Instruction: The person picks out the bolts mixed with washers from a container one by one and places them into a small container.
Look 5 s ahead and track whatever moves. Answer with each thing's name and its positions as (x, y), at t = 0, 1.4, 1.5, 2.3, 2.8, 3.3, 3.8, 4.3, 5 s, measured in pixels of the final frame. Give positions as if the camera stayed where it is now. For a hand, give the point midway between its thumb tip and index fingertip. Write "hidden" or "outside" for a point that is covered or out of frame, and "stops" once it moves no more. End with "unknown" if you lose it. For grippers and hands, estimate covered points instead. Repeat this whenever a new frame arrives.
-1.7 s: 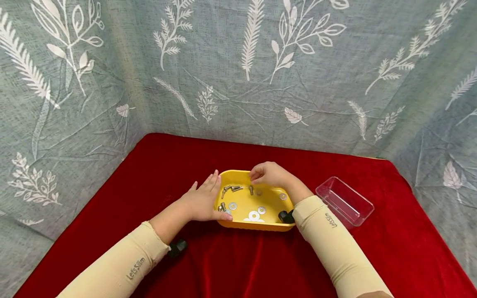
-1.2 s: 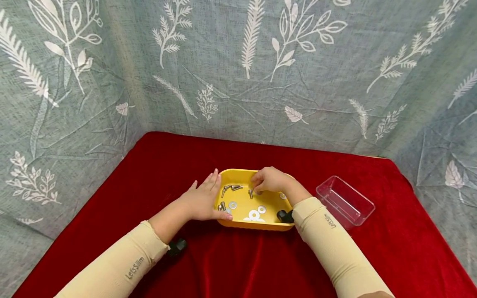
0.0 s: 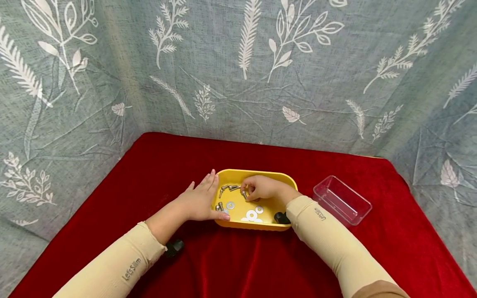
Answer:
silver hex bolt: (244, 195) (261, 169) (267, 166) (327, 165) (341, 178) (341, 182) (331, 205) stops
right hand: (235, 196) (252, 171) (258, 169) (314, 168) (328, 181) (329, 181) (312, 176) (268, 196) (255, 197)

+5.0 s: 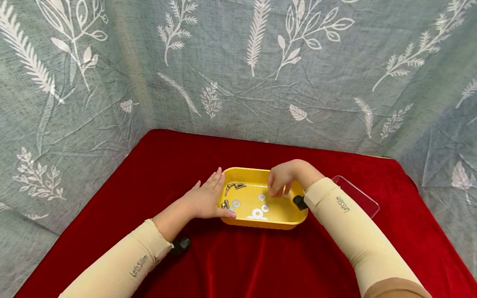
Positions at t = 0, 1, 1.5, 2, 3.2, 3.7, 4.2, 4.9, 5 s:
silver hex bolt: (227, 204) (227, 204) (227, 204) (227, 204) (227, 204) (228, 204) (232, 197) (236, 184) (239, 180)
right hand: (262, 195) (249, 217) (230, 211) (225, 204) (220, 207) (220, 205) (223, 199) (228, 185) (230, 182)

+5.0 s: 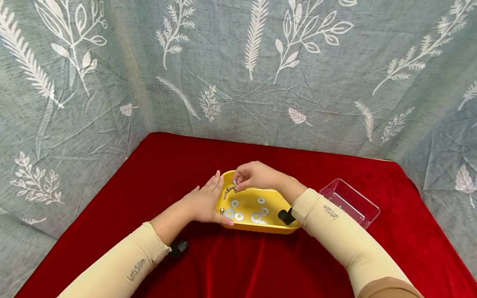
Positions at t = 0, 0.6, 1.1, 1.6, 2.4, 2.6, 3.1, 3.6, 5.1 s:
silver hex bolt: (236, 184) (247, 171) (279, 169) (319, 170) (343, 176) (345, 179) (342, 187) (335, 210) (335, 210)
right hand: (227, 185) (239, 174) (268, 170) (306, 172) (329, 178) (331, 180) (329, 187) (323, 178) (228, 193)

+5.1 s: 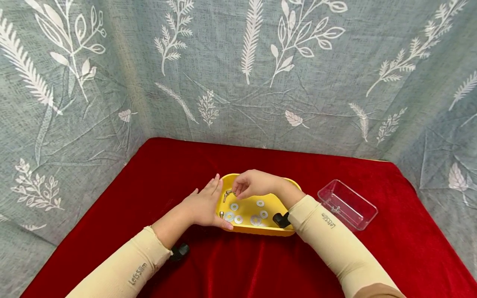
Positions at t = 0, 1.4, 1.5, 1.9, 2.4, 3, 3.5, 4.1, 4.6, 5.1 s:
silver hex bolt: (221, 214) (221, 214) (222, 214) (223, 213) (229, 205) (236, 186) (256, 172) (297, 167) (329, 172) (342, 185)
right hand: (227, 195) (215, 215) (214, 215) (215, 214) (222, 205) (228, 187) (247, 174) (286, 169) (316, 175) (329, 186)

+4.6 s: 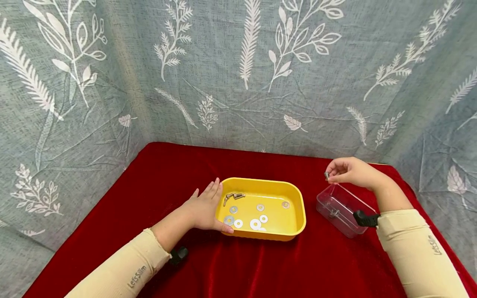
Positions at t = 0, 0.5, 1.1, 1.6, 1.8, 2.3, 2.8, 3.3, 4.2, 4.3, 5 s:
silver hex bolt: (326, 175) (340, 188) (348, 198) (328, 209) (328, 209) (328, 209) (328, 209) hidden hidden hidden hidden
right hand: (315, 178) (328, 189) (337, 197) (337, 194) (337, 194) (330, 186) (308, 173) (278, 169) (239, 190) (238, 195) (235, 199)

